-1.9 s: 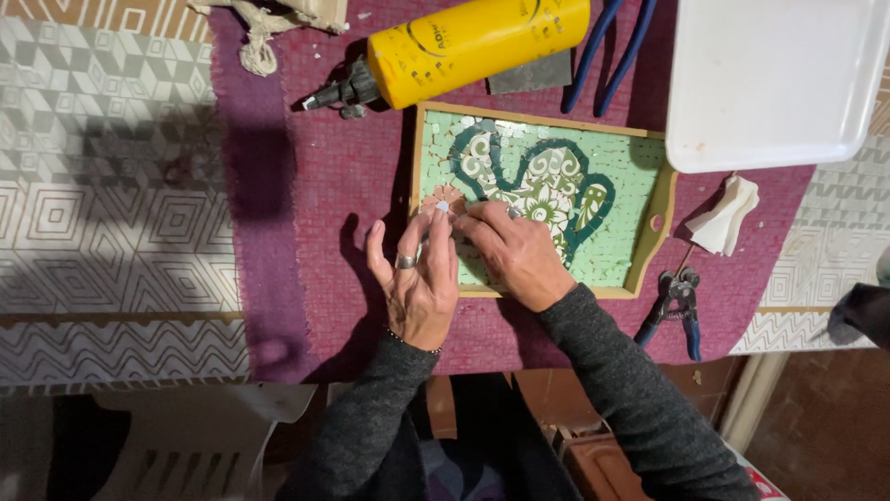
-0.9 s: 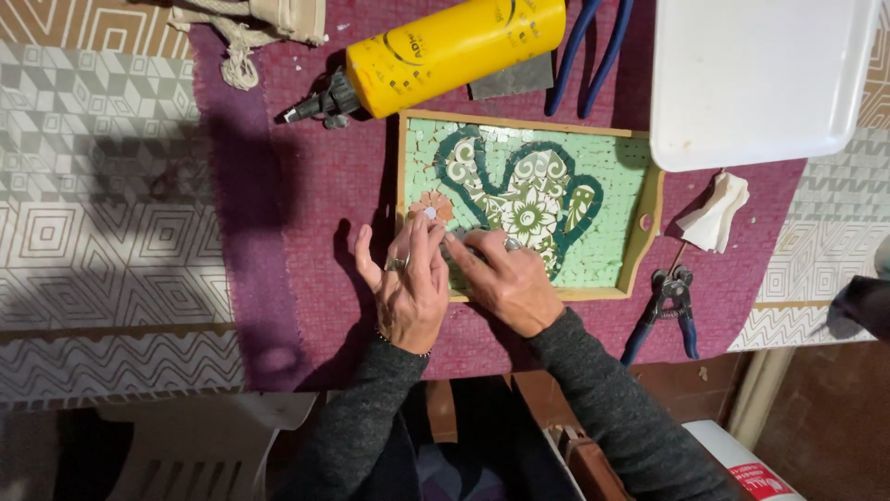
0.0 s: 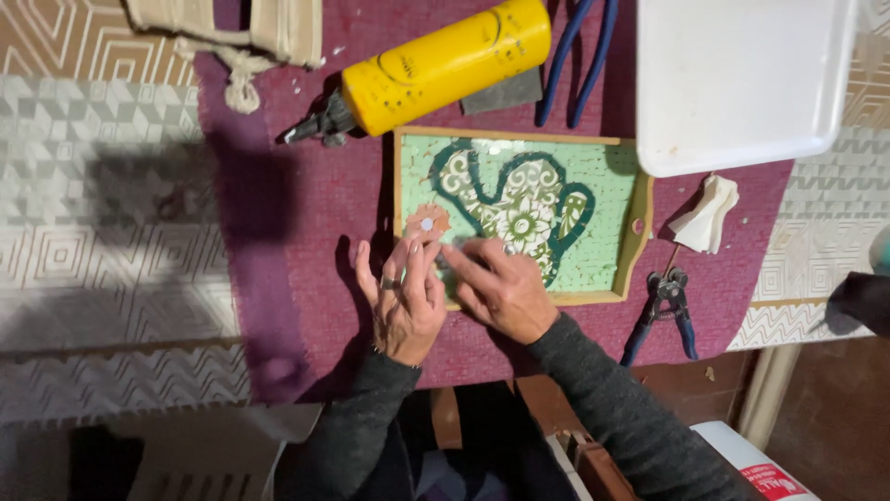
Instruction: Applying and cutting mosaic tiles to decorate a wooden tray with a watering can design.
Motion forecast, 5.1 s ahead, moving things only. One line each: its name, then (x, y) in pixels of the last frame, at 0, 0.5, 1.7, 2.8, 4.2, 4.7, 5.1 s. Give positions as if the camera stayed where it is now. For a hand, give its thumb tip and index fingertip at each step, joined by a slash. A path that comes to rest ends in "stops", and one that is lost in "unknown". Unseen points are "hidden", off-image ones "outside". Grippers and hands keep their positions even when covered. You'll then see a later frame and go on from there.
left hand: (421, 262)/(419, 238) (432, 271)/(441, 242) (393, 260)/(383, 227) (521, 309)/(532, 294) (550, 249)/(612, 233) (516, 238)/(548, 199) (521, 288)/(530, 244)
right hand: (457, 270)/(442, 245) (463, 263)/(447, 238) (486, 269)/(468, 255) (642, 274)/(648, 264) (609, 301)/(607, 287) (589, 288)/(596, 277) (572, 254)/(577, 235)

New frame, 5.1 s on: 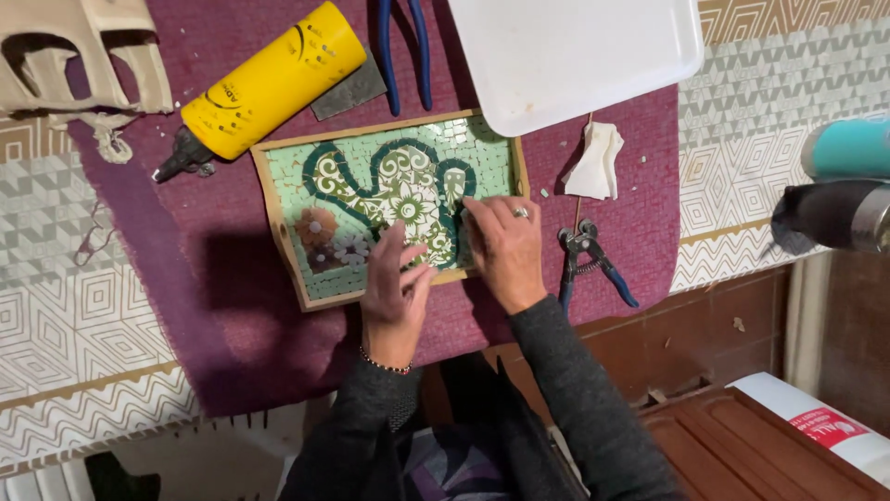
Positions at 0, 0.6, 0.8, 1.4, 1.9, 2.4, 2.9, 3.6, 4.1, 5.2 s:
small pale green tile piece: hidden hidden hidden hidden hidden (481, 253) (359, 289) (344, 287) (342, 286) (338, 246)
left hand: (423, 266)/(400, 221) (441, 217)/(466, 193) (481, 179)/(488, 169) (478, 222)/(475, 189) (494, 205)/(494, 184) (477, 246)/(470, 236) (361, 289)/(355, 277) (347, 289)/(342, 276) (339, 295)/(335, 282) (275, 278)/(237, 262)
right hand: (475, 224)/(470, 205) (526, 254)/(544, 236) (534, 249)/(559, 224) (555, 217)/(557, 205) (540, 230)/(540, 218) (486, 260)/(481, 250) (363, 301)/(357, 291) (350, 297)/(345, 285) (348, 289)/(346, 283) (346, 249)/(340, 248)

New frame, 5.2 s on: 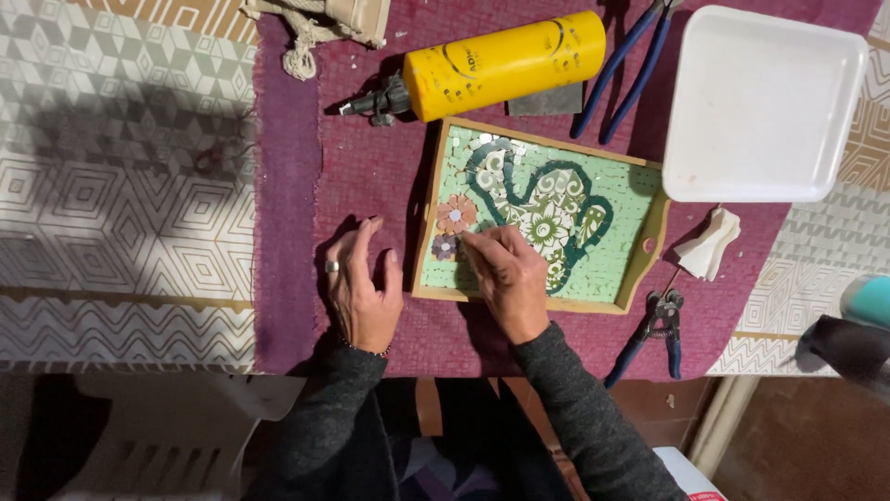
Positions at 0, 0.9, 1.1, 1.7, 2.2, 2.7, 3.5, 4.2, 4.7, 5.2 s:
blue-handled wheeled tile nippers: (659, 324) (659, 324) (659, 324) (659, 324) (659, 324) (659, 324) (659, 324) (659, 324) (662, 318) (680, 353)
small pale green tile piece: (462, 237) (464, 246) (462, 237) (462, 238) (462, 242) (462, 255) (491, 271) (523, 289) (642, 318) (670, 314)
left hand: (391, 245)/(369, 216) (391, 244)/(375, 216) (392, 245)/(375, 216) (393, 245)/(376, 215) (394, 245)/(378, 216) (396, 245)/(378, 215) (395, 252)/(374, 228) (513, 294)/(516, 279) (647, 319)/(636, 301) (676, 319)/(663, 302)
right hand: (469, 243)/(464, 239) (473, 250)/(475, 241) (468, 246)/(469, 236) (468, 244)/(468, 241) (467, 244)/(471, 243) (471, 259)/(472, 255) (468, 241)/(472, 238) (531, 304)/(534, 291) (627, 353)/(695, 348) (662, 413)/(647, 387)

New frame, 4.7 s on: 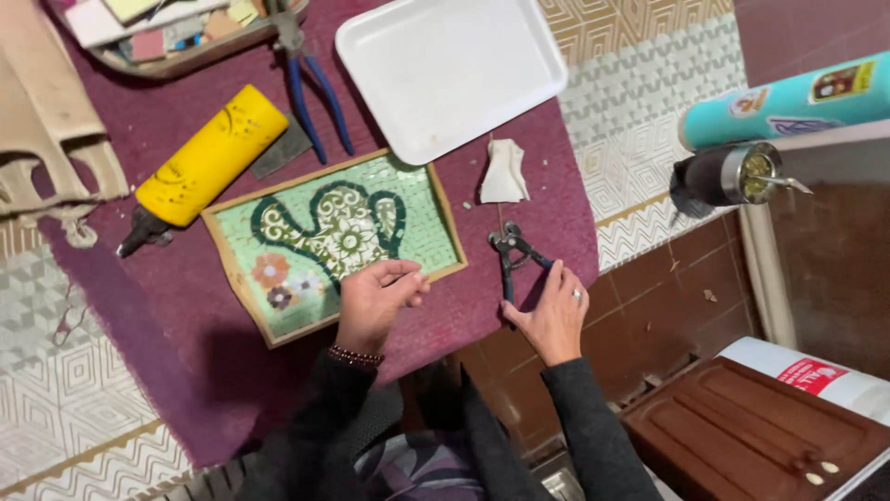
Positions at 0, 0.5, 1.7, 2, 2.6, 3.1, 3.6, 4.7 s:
blue-handled wheeled tile nippers: (517, 256) (506, 279) (493, 287) (491, 286) (490, 282) stops
small pale green tile piece: (424, 276) (474, 255) (479, 257) (475, 258) (470, 252) stops
left hand: (420, 275)/(418, 266) (473, 257)/(467, 249) (475, 258)/(470, 249) (469, 259)/(465, 249) (467, 253)/(460, 247) (463, 249)/(456, 245) stops
right hand: (504, 302)/(558, 262) (511, 338)/(496, 323) (487, 342)/(474, 331) (483, 343)/(474, 330) (488, 348)/(470, 325) (482, 345)/(462, 321) stops

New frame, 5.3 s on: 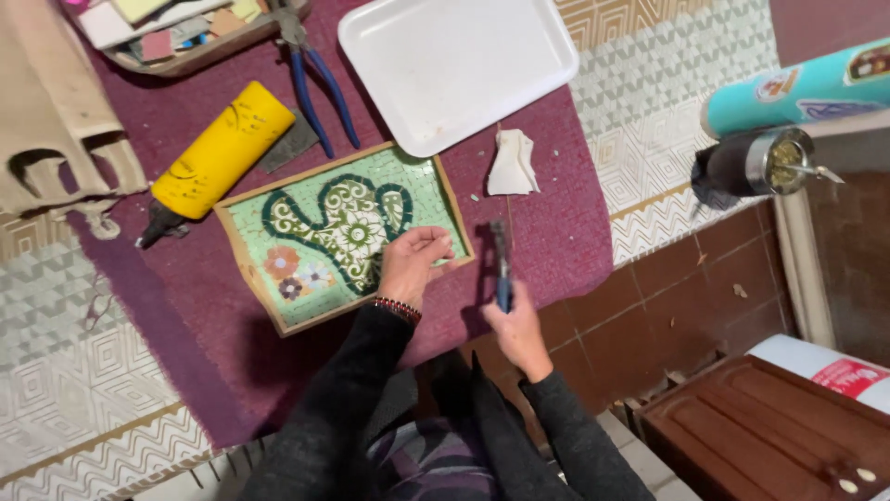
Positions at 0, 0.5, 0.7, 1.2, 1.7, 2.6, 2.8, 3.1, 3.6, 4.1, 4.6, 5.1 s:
blue-handled wheeled tile nippers: (502, 262) (494, 243) stops
small pale green tile piece: (446, 257) (329, 331) (294, 329) (291, 287) (281, 274) (283, 271) (277, 272) (274, 270) (291, 273) stops
left hand: (445, 239)/(442, 233) (323, 334)/(326, 325) (294, 341)/(293, 328) (238, 324)/(224, 310) (221, 300)/(182, 288) stops
right hand: (486, 307)/(496, 289) (415, 303)/(405, 283) (297, 346)/(282, 336) (298, 293)/(291, 287) (287, 278)/(279, 273) (290, 277)/(280, 270) (283, 277)/(272, 270) (281, 279)/(270, 272) (304, 284)/(295, 276) (296, 278)/(282, 274) (298, 278)/(290, 266) (302, 280)/(290, 275)

